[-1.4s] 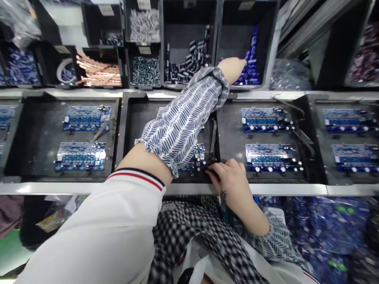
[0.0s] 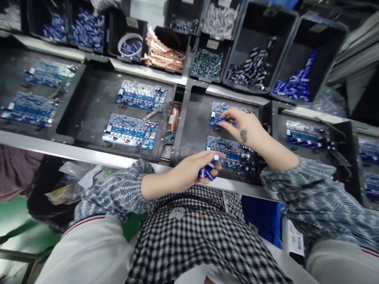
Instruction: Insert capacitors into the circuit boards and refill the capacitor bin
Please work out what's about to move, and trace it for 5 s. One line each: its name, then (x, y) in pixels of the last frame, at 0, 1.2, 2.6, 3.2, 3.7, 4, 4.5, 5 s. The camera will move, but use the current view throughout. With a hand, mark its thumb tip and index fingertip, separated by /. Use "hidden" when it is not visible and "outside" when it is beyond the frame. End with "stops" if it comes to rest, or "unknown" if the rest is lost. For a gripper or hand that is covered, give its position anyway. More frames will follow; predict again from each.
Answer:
handful of blue capacitors: (207, 170) (218, 157) (232, 167) hidden hidden hidden hidden hidden
blue capacitor: hidden hidden hidden (240, 169) (236, 163) (234, 162) hidden hidden
blue capacitor: hidden hidden hidden hidden hidden (231, 179) (225, 184) (222, 159)
left hand: (221, 151)/(225, 157) (222, 143)/(224, 143) (237, 173)/(245, 165) (246, 169)/(235, 177) (241, 188)/(240, 186) (232, 184)/(234, 187) (231, 175)/(224, 190) (165, 161)/(164, 150)
right hand: (220, 123)/(220, 119) (224, 136)/(221, 134) (237, 125)/(234, 125) (238, 168)/(228, 157) (235, 163)/(230, 161) (234, 163)/(230, 160) (228, 185)/(218, 178) (222, 160)/(219, 157)

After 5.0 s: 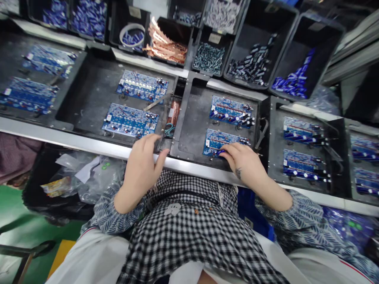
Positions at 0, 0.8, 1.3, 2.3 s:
blue capacitor: hidden (277, 85) (279, 90) (208, 150)
left hand: (165, 150)/(164, 140) (172, 152)/(169, 142) (172, 153)/(170, 142) (174, 154)/(172, 141)
right hand: (220, 152)/(218, 150) (271, 90)/(276, 82) (280, 91)/(274, 89) (205, 149)/(208, 150)

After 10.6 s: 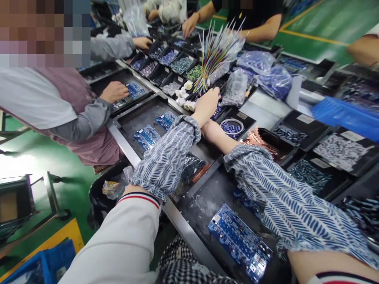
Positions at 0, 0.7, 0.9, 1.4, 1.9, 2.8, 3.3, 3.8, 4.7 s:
left hand: (217, 98)/(218, 96) (200, 131)/(203, 131) (203, 130)/(208, 133) (201, 124)/(207, 128) (202, 123)/(208, 130) unknown
right hand: (200, 128)/(197, 125) (203, 130)/(200, 130) (206, 130)/(201, 128) (208, 117)/(205, 115) (209, 116)/(207, 112) outside unknown

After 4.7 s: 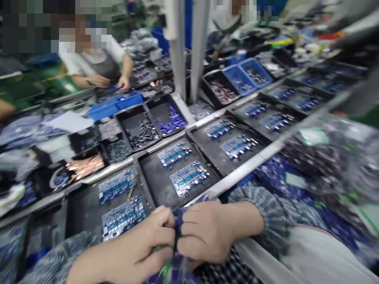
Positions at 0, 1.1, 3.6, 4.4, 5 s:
plastic bag of blue capacitors: (176, 252) (170, 112) hidden hidden hidden
plastic bag of black capacitors: hidden hidden (163, 114) (156, 250) (162, 234)
left hand: (174, 253)/(165, 261) (149, 115)/(149, 111) unknown

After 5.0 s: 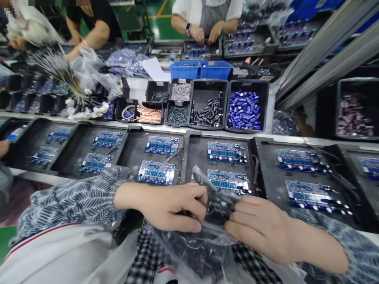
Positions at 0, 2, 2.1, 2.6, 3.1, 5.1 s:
plastic bag of black capacitors: (203, 229) (211, 101) (211, 102) (208, 89) (216, 74) hidden
left hand: (204, 234)/(190, 231) (177, 84)/(180, 83) (177, 88)/(179, 86) (204, 107)/(194, 94) (204, 109)/(197, 96) unknown
right hand: (238, 230)/(226, 232) (232, 91)/(231, 94) (223, 98)/(224, 97) (215, 75)/(217, 73) (216, 50)/(219, 48) (172, 192)/(174, 194)

